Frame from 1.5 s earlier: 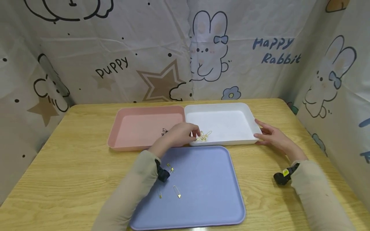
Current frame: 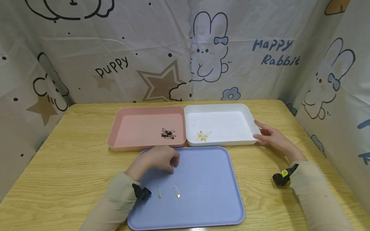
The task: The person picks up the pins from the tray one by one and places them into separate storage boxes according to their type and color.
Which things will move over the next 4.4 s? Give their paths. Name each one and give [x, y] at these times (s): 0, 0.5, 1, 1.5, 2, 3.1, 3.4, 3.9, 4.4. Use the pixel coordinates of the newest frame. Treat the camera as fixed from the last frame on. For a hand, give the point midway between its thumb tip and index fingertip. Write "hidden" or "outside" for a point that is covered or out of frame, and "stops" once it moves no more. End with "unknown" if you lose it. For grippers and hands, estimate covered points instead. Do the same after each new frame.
gold safety pin: [173, 170] [174, 170] [180, 166] [187, 158] [192, 148] [202, 135] hidden hidden hidden
left hand: [174, 168] [174, 168] [180, 164] [186, 156] [192, 146] [201, 132] [200, 131] [200, 130] [197, 131]

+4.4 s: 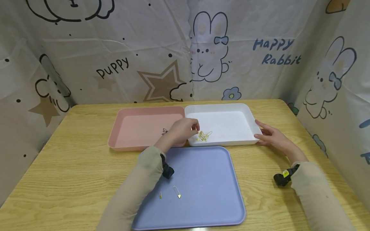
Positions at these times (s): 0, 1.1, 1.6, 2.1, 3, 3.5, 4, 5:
gold safety pin: [171, 168] [171, 168] [171, 168] [171, 168] [175, 163] [179, 160] [188, 147] [201, 133]
left hand: [197, 131] [178, 151] [174, 162] [171, 165] [173, 163] [178, 159] [187, 147] [199, 132]

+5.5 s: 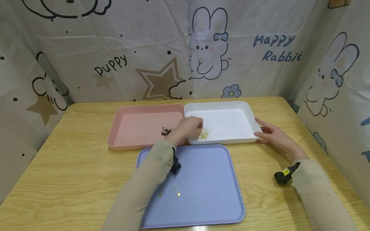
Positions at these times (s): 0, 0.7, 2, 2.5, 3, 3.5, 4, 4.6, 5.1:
gold safety pin: [176, 190] [176, 190] [176, 190] [176, 190] [177, 192] [181, 188] [188, 170] [191, 155] [200, 141]
left hand: [200, 129] [200, 129] [181, 159] [175, 180] [176, 187] [180, 184] [185, 168] [191, 153] [199, 140]

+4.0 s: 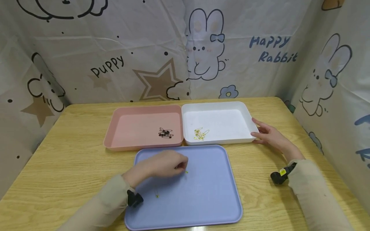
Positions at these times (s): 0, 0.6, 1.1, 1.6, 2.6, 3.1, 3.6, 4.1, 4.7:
gold safety pin: [185, 171] [188, 156] [197, 141] [200, 134] hidden hidden hidden hidden hidden
left hand: [183, 169] [188, 153] [196, 140] [199, 133] [198, 127] [199, 129] [193, 136] [188, 147] [173, 160]

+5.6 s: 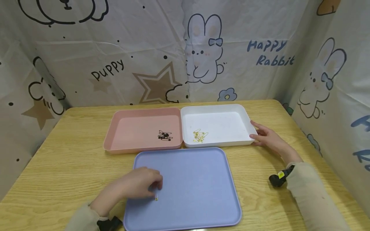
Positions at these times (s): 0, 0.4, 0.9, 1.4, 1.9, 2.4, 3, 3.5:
gold safety pin: [156, 196] [156, 197] [155, 198] [163, 183] [169, 168] [176, 157] [186, 143] [194, 134]
left hand: [157, 191] [157, 194] [155, 193] [163, 182] [167, 166] [176, 154] [185, 141] [193, 134]

